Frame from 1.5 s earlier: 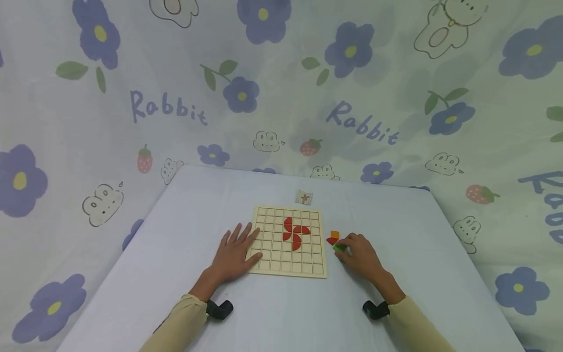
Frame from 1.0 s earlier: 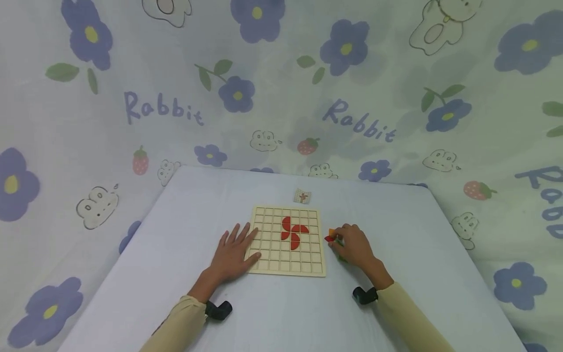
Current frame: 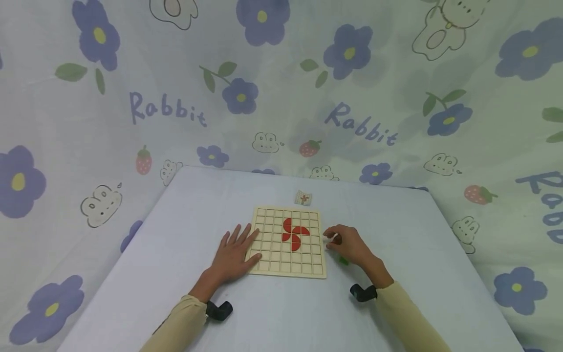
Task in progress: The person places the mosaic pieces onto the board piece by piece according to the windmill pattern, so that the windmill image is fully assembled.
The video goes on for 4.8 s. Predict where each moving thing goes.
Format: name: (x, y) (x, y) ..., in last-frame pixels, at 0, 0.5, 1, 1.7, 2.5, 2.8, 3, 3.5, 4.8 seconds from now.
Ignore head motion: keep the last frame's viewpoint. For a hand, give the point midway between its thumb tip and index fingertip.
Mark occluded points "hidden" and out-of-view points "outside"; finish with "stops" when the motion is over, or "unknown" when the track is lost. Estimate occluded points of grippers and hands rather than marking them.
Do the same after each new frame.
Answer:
red quarter-circle mosaic piece: (330, 241) (312, 221) (296, 219) (274, 234) (276, 235) stops
right hand: (321, 244) (306, 225) (287, 222) (267, 236) (268, 239) (268, 239) (269, 239) (283, 238) (341, 254)

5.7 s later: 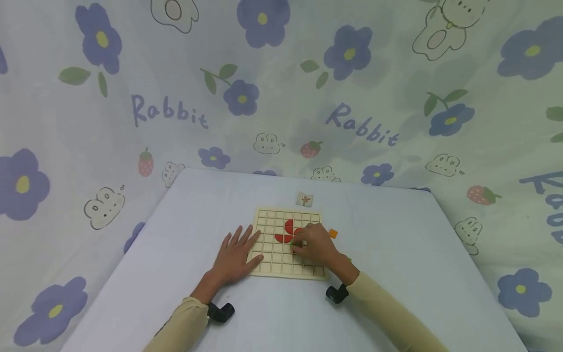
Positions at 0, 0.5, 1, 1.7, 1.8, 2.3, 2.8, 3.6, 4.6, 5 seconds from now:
orange square mosaic piece: (333, 234) (333, 234) (333, 234) (332, 234) (332, 234) (332, 233) (324, 234) (284, 260) stops
right hand: (287, 249) (282, 256) (281, 254) (311, 240) (317, 237) (328, 238) (319, 239) (279, 266) stops

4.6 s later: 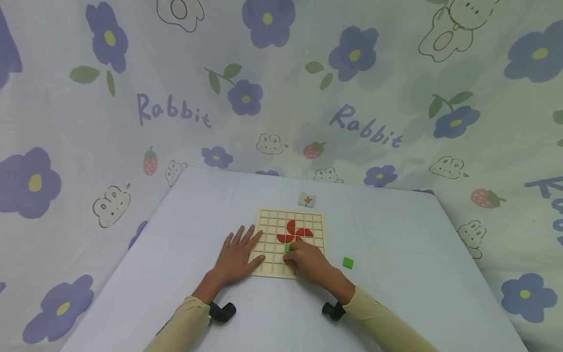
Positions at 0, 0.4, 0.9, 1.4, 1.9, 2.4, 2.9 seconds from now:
green square mosaic piece: (348, 263) (348, 263) (349, 263) (350, 263) (351, 265) (319, 266) (289, 270)
right hand: (279, 266) (281, 266) (316, 264) (338, 272) (344, 273) (315, 274) (285, 278)

